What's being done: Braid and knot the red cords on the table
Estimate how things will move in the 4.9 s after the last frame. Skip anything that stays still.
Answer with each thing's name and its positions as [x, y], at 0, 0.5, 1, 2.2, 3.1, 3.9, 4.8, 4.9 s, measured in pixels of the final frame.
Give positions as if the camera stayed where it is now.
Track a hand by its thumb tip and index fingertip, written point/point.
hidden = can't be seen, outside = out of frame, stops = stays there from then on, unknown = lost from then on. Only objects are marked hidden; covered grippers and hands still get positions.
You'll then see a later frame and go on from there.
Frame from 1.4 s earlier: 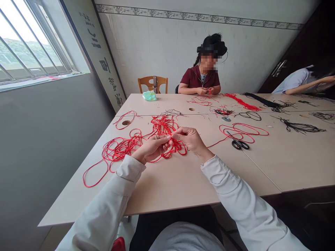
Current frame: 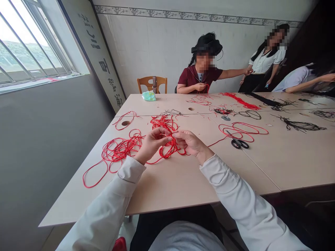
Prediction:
left hand: [172, 140]/[169, 135] [163, 130]/[164, 130] [164, 129]/[163, 131] [168, 134]/[167, 132] [166, 130]/[165, 133] [171, 136]/[171, 138] stops
right hand: [173, 135]/[176, 137] [175, 131]/[175, 134] [175, 133]/[172, 132] [169, 139]/[168, 140] [173, 131]/[175, 137] [176, 128]/[177, 134] [174, 131]/[174, 132] [175, 130]/[175, 131]

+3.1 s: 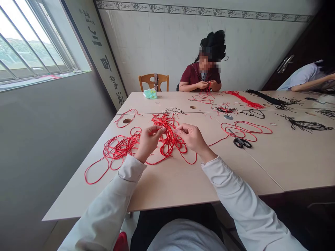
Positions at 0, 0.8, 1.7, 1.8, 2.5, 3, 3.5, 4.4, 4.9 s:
left hand: [167, 128]/[166, 131] [173, 134]/[172, 136] [172, 131]/[169, 136] [172, 132]/[171, 135] [172, 136]/[173, 130] [167, 128]/[167, 133] [174, 132]/[171, 135] [171, 132]/[169, 135] [171, 131]/[169, 135]
right hand: [175, 130]/[177, 135] [178, 126]/[179, 132] [175, 129]/[176, 131] [176, 128]/[177, 130] [181, 128]/[182, 128] [185, 126]/[185, 123] [175, 134]/[175, 135] [174, 134]/[174, 136] [172, 135]/[171, 137]

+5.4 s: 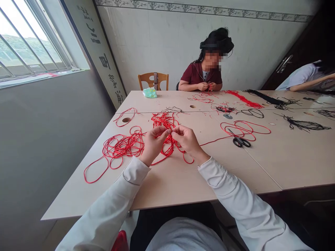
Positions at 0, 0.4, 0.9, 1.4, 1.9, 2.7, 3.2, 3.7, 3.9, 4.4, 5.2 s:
left hand: [172, 130]/[170, 134] [171, 129]/[169, 132] [172, 129]/[171, 133] [170, 129]/[168, 132] [166, 128]/[170, 129] [177, 136]/[172, 140] [172, 133]/[170, 135] [172, 134]/[172, 133] [173, 134]/[171, 134] [172, 135]/[170, 136] [171, 132]/[171, 134]
right hand: [171, 134]/[174, 136] [174, 130]/[175, 131] [174, 132]/[175, 134] [177, 129]/[176, 130] [176, 131]/[177, 132] [177, 139]/[178, 139] [176, 134]/[176, 134] [176, 132]/[175, 133] [175, 133]/[175, 134] [174, 133]/[175, 135] [179, 129]/[178, 129]

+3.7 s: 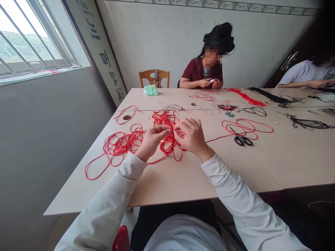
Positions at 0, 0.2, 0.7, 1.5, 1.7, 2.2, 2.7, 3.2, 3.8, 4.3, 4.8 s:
left hand: [173, 132]/[172, 131] [174, 132]/[172, 132] [172, 133]/[171, 134] [171, 130]/[171, 132] [170, 129]/[169, 132] [170, 129]/[169, 131] [173, 136]/[174, 134] [173, 135]/[172, 136] [172, 137]/[171, 139] [176, 136]/[174, 138] [172, 134]/[171, 134]
right hand: [177, 130]/[176, 131] [175, 130]/[175, 132] [175, 131]/[176, 133] [180, 127]/[179, 127] [182, 124]/[179, 123] [182, 125]/[181, 125] [176, 132]/[174, 134] [175, 134]/[176, 134] [179, 131]/[181, 128] [176, 131]/[177, 129] [175, 132]/[173, 133]

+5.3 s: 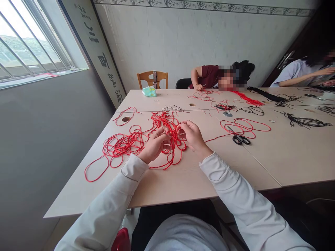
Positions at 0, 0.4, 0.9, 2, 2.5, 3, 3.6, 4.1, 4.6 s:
red cords being braided: [173, 139] [174, 140] [167, 138] [157, 132] [158, 136] [161, 136] [161, 136] [164, 137] [165, 140]
left hand: [172, 137]/[168, 134] [173, 135]/[172, 137] [166, 130]/[163, 129] [136, 119]/[134, 109] [148, 118]/[154, 113] [151, 120]/[154, 114] [152, 121]/[162, 118] [157, 124]/[158, 123] [166, 130]/[167, 138]
right hand: [179, 124]/[179, 127] [179, 123]/[180, 125] [201, 114]/[200, 112] [215, 127]/[214, 129] [158, 135]/[156, 136] [165, 131]/[163, 137] [165, 138]/[164, 145] [166, 132]/[166, 140] [163, 135]/[164, 144]

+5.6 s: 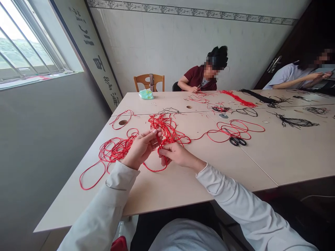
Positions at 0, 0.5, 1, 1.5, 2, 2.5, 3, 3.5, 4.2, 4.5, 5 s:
red cords being braided: [161, 142] [161, 142] [163, 140] [169, 143] [165, 140] stops
left hand: [158, 132]/[160, 131] [161, 132]/[163, 135] [163, 134]/[165, 137] [174, 144]/[175, 148] [164, 137]/[167, 140] [164, 136]/[167, 137] [163, 131]/[166, 134] [168, 137]/[166, 143] [165, 135]/[165, 140] [161, 131]/[161, 136] [164, 131]/[165, 134]
right hand: [156, 150]/[160, 157] [201, 138]/[200, 139] [202, 140]/[198, 138] [177, 147]/[175, 141] [189, 128]/[190, 132] [166, 132]/[168, 137] [165, 135]/[166, 137] [165, 133]/[166, 135] [166, 132]/[166, 134] [167, 142]/[169, 144] [164, 131]/[163, 131]

